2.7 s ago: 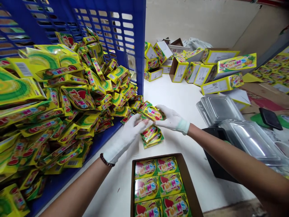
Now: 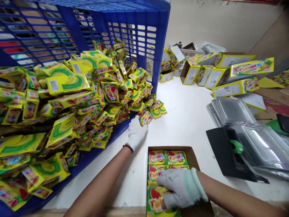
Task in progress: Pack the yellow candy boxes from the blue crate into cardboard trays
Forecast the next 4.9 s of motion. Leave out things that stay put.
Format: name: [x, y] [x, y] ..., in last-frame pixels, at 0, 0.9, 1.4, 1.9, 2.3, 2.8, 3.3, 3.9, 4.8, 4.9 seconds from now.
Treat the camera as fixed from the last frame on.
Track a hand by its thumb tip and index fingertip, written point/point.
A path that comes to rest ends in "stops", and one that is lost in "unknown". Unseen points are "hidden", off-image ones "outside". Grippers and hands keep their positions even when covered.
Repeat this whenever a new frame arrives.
stack of yellow candy boxes: hidden [164, 134] [164, 134] [164, 134] [164, 134] [166, 134] [165, 137] [163, 131] [160, 177] [158, 176]
right hand: [165, 212]/[160, 190] [162, 120]/[160, 115] [167, 125]/[167, 124] [166, 123]/[164, 121] [169, 120]/[170, 116] [169, 131]/[167, 125] [169, 144]/[163, 128] [163, 139]/[159, 126] [155, 169]/[157, 172] [153, 173]/[154, 167]

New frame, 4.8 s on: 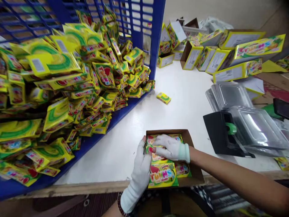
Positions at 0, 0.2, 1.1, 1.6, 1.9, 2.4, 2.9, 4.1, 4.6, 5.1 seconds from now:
stack of yellow candy boxes: hidden hidden [155, 105] [155, 105] [155, 105] [155, 105] [155, 107] [161, 108] [162, 99] [162, 116]
left hand: [149, 152]/[144, 138] [144, 133]/[141, 123] [149, 101]/[150, 104] [144, 105]/[143, 106] [139, 96]/[139, 98] [150, 109]/[152, 110] [148, 109]/[147, 113] [166, 120]/[158, 104] [161, 114]/[156, 99] [153, 126]/[155, 123]
right hand: [153, 149]/[155, 152] [151, 152]/[152, 148] [173, 101]/[170, 102] [149, 103]/[150, 101] unknown

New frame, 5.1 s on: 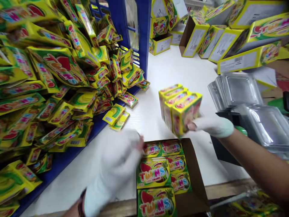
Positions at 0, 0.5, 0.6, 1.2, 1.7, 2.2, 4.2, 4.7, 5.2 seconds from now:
stack of yellow candy boxes: [157, 129] [159, 167] [159, 169] [164, 164] [153, 159] [162, 157] [151, 152] stops
left hand: [144, 144]/[146, 140] [166, 206]/[167, 178] [167, 207]/[168, 178] [168, 205]/[163, 182] [167, 205]/[165, 182] [169, 205]/[165, 183] [121, 160]/[120, 145] unknown

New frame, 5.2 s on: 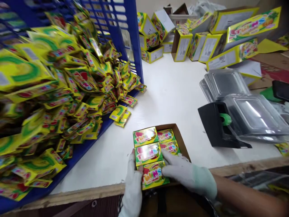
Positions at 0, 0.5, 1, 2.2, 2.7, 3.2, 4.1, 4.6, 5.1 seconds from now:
yellow candy box: [118, 113] [117, 112] [169, 145] [170, 153] hidden hidden hidden hidden hidden
yellow candy box: [124, 118] [124, 118] [124, 118] [129, 125] [173, 146] [167, 147] [170, 153] stops
yellow candy box: hidden hidden hidden hidden hidden hidden [150, 144] [167, 123] [165, 136]
left hand: [139, 169]/[134, 151] [118, 115]/[114, 109] [149, 174]/[152, 155] [119, 131]/[132, 125] [133, 136]/[129, 127] [100, 137]/[88, 132] [144, 146]/[144, 135] [153, 140]/[151, 124] [158, 144]/[158, 131]
right hand: [161, 170]/[151, 155] [168, 153]/[162, 138] [169, 155]/[162, 147] [159, 138]/[156, 129] [178, 148]/[177, 142] [168, 153]/[163, 144] [156, 137]/[153, 134] [169, 131]/[166, 124] [165, 136]/[165, 135]

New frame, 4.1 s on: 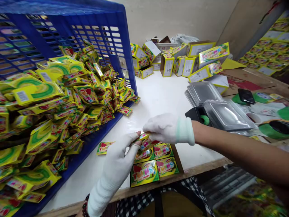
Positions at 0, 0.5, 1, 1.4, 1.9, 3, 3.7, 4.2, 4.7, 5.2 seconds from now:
yellow candy box: [144, 142] [158, 125] [159, 140] [157, 139] [161, 139] [161, 139] hidden hidden hidden hidden
yellow candy box: [106, 148] [106, 148] [106, 148] [106, 148] [112, 147] [168, 169] stops
yellow candy box: hidden hidden hidden hidden hidden hidden [127, 145] [160, 140] hidden hidden
left hand: [140, 142]/[140, 134] [147, 139]/[145, 127] [153, 145]/[153, 134] [154, 146]/[153, 135] [107, 154]/[108, 144] [90, 159]/[74, 148] [123, 150]/[121, 142] [78, 143]/[55, 137] [58, 137]/[54, 132] [135, 139]/[136, 138]
right hand: [149, 135]/[147, 133] [160, 131]/[157, 126] [159, 139]/[159, 139] [160, 142]/[158, 137] [162, 147]/[157, 139] [167, 170]/[160, 160] [145, 146]/[137, 135] [164, 149]/[160, 146] [164, 150]/[159, 147] [147, 136]/[138, 126]

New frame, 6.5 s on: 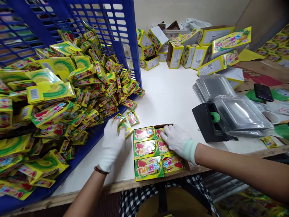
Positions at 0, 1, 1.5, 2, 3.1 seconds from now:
yellow candy box: [125, 128] [126, 129] [123, 130] [140, 137] [163, 135]
left hand: [124, 127]/[122, 120] [128, 134]/[122, 124] [128, 137]/[118, 123] [144, 153]/[130, 125] [140, 119]/[129, 112]
right hand: [166, 141]/[163, 133] [180, 157]/[175, 155] [173, 160]/[169, 156] [169, 150]/[162, 147] [169, 146]/[165, 141]

